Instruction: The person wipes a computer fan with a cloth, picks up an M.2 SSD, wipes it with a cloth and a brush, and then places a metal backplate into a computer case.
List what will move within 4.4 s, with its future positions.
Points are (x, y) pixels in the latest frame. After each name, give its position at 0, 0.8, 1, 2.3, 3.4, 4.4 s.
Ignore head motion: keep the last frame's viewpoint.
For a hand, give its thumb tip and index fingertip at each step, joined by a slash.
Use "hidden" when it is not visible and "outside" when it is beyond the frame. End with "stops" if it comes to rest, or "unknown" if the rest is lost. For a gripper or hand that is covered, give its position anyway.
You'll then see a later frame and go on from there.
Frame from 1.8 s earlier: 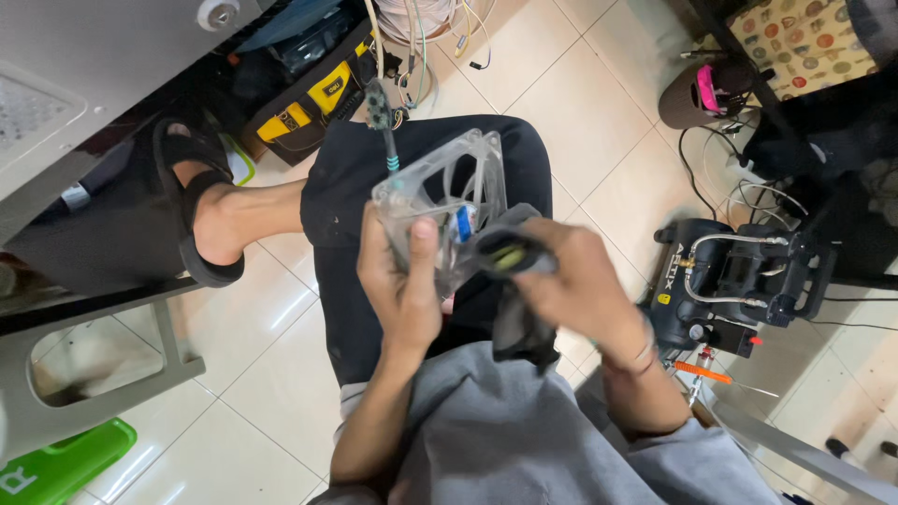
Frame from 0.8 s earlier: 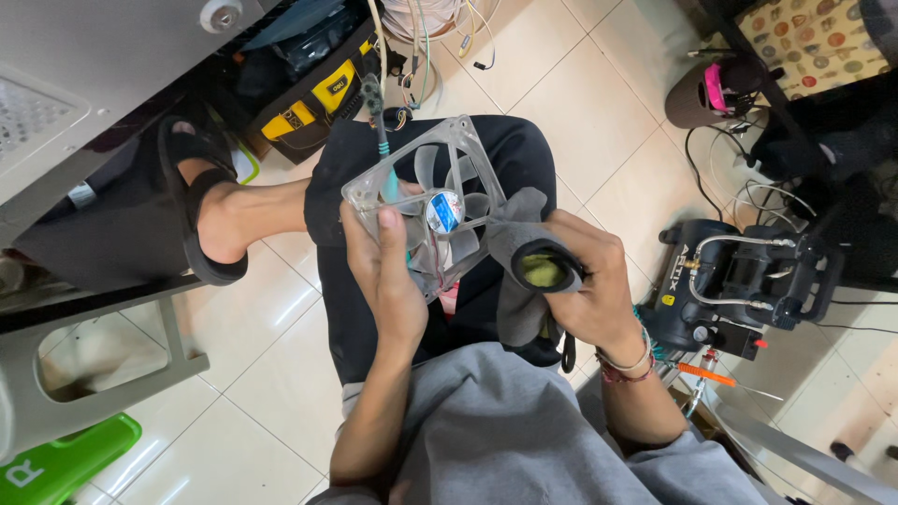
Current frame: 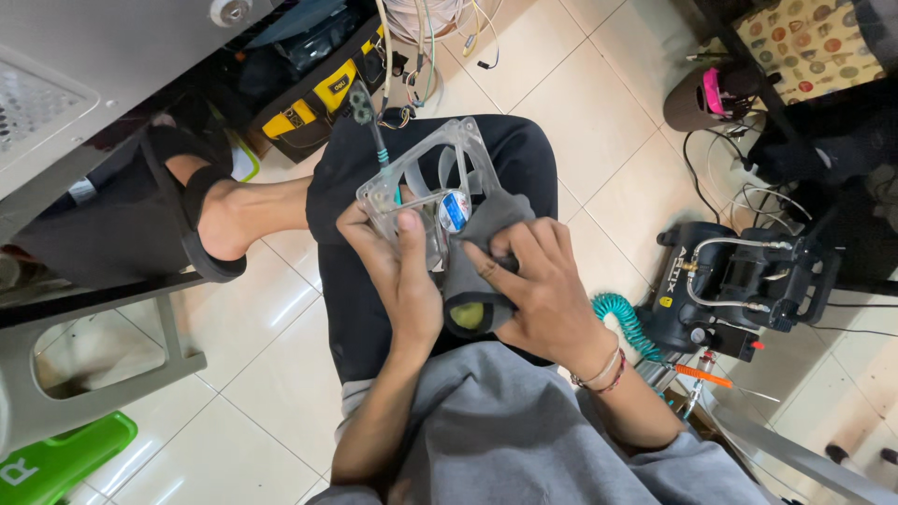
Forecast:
gray cleaning cloth: (480, 262) (496, 254) (493, 257) (518, 261) (504, 241) (489, 250)
teal and gray toothbrush: (383, 156) (372, 159) (381, 161) (372, 167) (355, 164) (380, 165)
left hand: (406, 213)/(384, 205) (399, 220)/(388, 213) (408, 221)/(397, 214) (391, 213)/(390, 209) (378, 210)/(375, 204) (410, 210)/(408, 203)
right hand: (491, 280)/(460, 247) (491, 290)/(487, 234) (489, 292)/(484, 234) (515, 284)/(510, 246) (515, 285)/(494, 221) (470, 279)/(471, 235)

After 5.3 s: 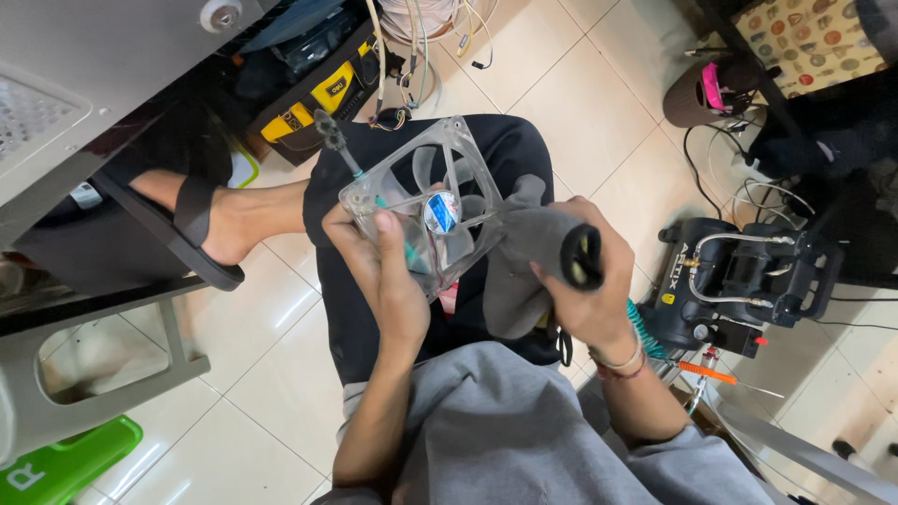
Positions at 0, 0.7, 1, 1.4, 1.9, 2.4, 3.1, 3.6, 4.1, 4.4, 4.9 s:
clear plastic computer fan: (425, 208) (426, 202) (439, 202) (428, 202) (430, 204) (440, 206) (429, 206) (437, 211) (430, 206) (427, 213) (457, 244)
gray cleaning cloth: (533, 255) (477, 249) (495, 244) (502, 245) (481, 255) (511, 244) (511, 247) (502, 262) (462, 290) (567, 244) (584, 191)
teal and gray toothbrush: (359, 177) (379, 172) (384, 175) (366, 176) (370, 185) (384, 181) (381, 204) (377, 201) (372, 198) (374, 204) (409, 221)
left hand: (390, 211)/(375, 200) (410, 207)/(391, 208) (418, 215)/(406, 208) (399, 211)/(385, 208) (401, 223)/(379, 226) (408, 217)/(386, 214) (386, 213)/(374, 212) (401, 222)/(382, 224) (397, 218)/(374, 218) (390, 214)/(373, 217) (411, 233)/(404, 227)
right hand: (534, 258)/(542, 216) (476, 281)/(464, 244) (505, 275)/(487, 242) (523, 317)/(502, 237) (495, 289)/(466, 239) (525, 291)/(499, 243) (505, 275)/(504, 232) (502, 303)/(482, 269) (475, 361)/(444, 267) (597, 241)/(617, 206) (641, 206)/(613, 169)

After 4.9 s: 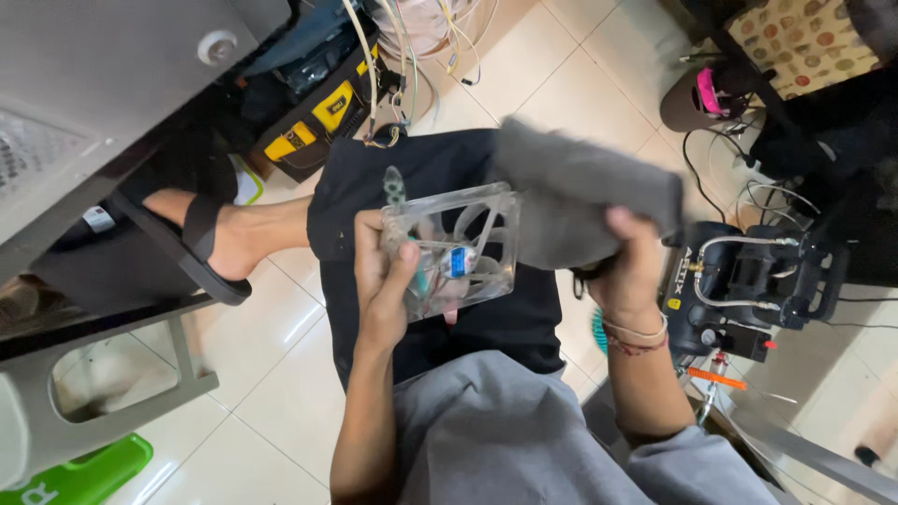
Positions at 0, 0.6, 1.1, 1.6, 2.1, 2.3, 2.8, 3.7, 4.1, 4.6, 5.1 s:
clear plastic computer fan: (452, 252) (462, 263) (495, 288) (528, 211) outside outside outside outside outside outside outside
gray cleaning cloth: (578, 196) (579, 199) (568, 234) (581, 191) (627, 40) outside outside outside outside outside outside
teal and gray toothbrush: (404, 231) (426, 238) (455, 250) (492, 163) outside outside outside outside outside outside outside
left hand: (406, 242)/(400, 237) (428, 251)/(428, 242) (450, 259)/(458, 246) (490, 157)/(496, 155) outside outside outside outside outside outside outside
right hand: (634, 210)/(606, 174) (620, 216)/(610, 184) (600, 250)/(575, 221) (590, 195)/(604, 162) outside outside outside outside outside outside outside

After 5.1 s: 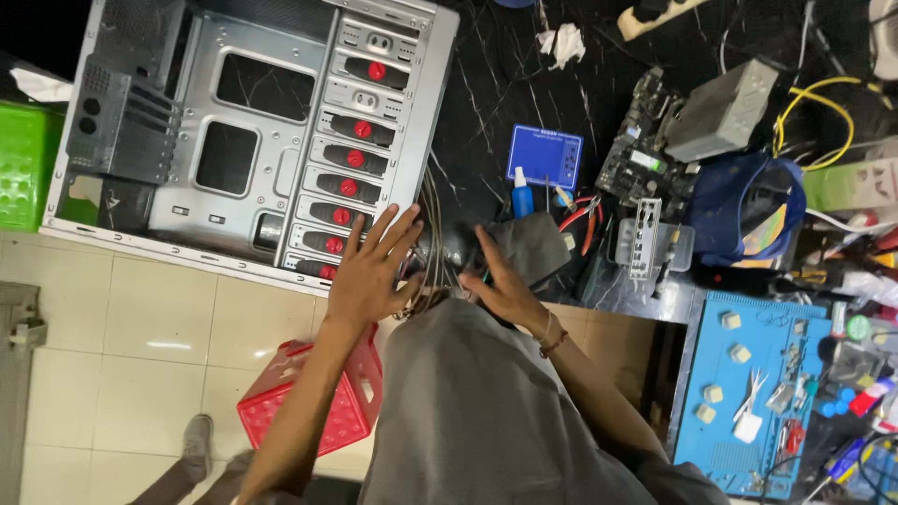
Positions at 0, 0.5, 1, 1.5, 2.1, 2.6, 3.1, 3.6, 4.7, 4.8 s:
left hand: (421, 278)/(422, 226) (426, 271)/(429, 228) (421, 263)/(425, 238) (417, 264)/(420, 242) (417, 260)/(420, 243) (417, 260)/(421, 242) (572, 434)/(612, 394) (594, 261)/(574, 286) (632, 168)/(630, 146) (632, 171)/(632, 146)
right hand: (462, 278)/(476, 227) (444, 300)/(462, 255) (507, 385)/(484, 395) (523, 407)/(515, 402) (515, 385)/(520, 374) (521, 379)/(514, 374) (576, 360)/(527, 338) (699, 310)/(627, 271) (690, 190)/(678, 177) (689, 179)/(676, 166)

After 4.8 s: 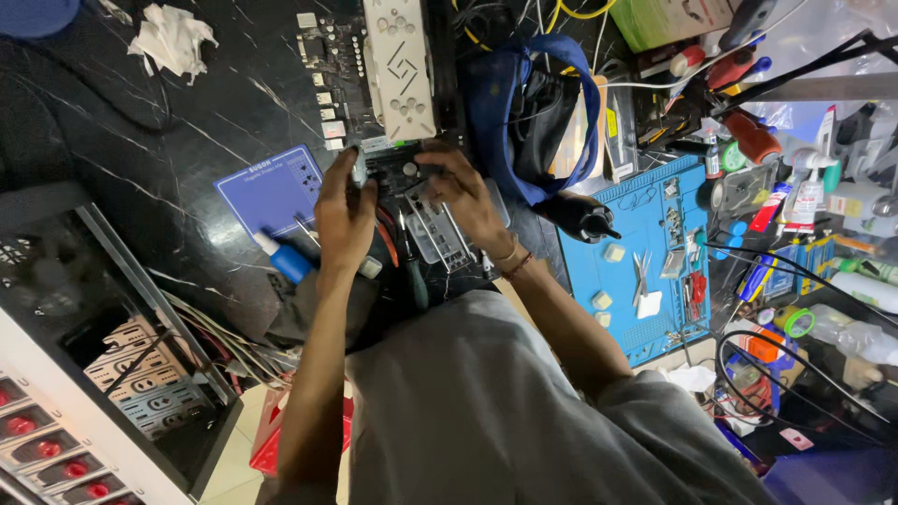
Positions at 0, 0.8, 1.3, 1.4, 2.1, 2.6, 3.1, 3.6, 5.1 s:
green M.2 SSD with white label: (382, 143) (397, 163) (400, 264) (402, 300) outside outside outside outside outside
left hand: (372, 184)/(356, 151) (385, 170)/(377, 158) (372, 269)/(369, 251) (366, 307)/(362, 288) outside outside outside outside outside
right hand: (432, 171)/(416, 153) (426, 173)/(414, 156) (435, 257)/(426, 234) (439, 294)/(430, 269) outside outside outside outside outside

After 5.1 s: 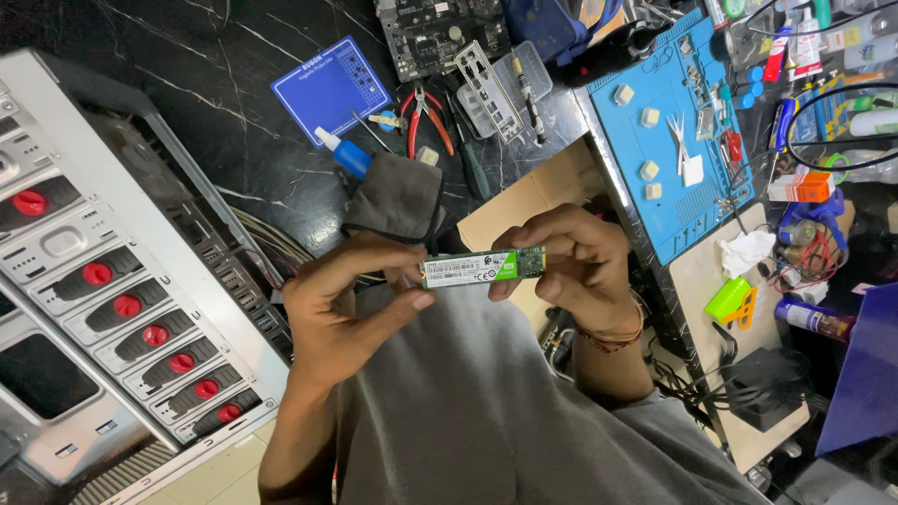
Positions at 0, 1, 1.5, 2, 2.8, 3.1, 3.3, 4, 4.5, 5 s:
green M.2 SSD with white label: (483, 268) (476, 260) (488, 250) (498, 241) (530, 254) (550, 234) (554, 234) (503, 177) (480, 197) (429, 205)
left hand: (432, 288)/(421, 253) (430, 283)/(416, 250) (442, 273)/(435, 235) (455, 266)/(463, 259) (499, 298)/(502, 284) (492, 253)/(509, 238) (538, 254)/(554, 233) (494, 204)/(489, 188) (478, 226)/(471, 211) (422, 207)/(419, 210)
right hand: (538, 285)/(518, 241) (526, 271)/(508, 232) (518, 269)/(513, 222) (526, 240)/(525, 227) (539, 252)/(536, 242) (562, 250)/(559, 243) (559, 239)/(559, 231) (524, 180)/(514, 171) (495, 211)/(490, 195) (457, 188)/(444, 202)

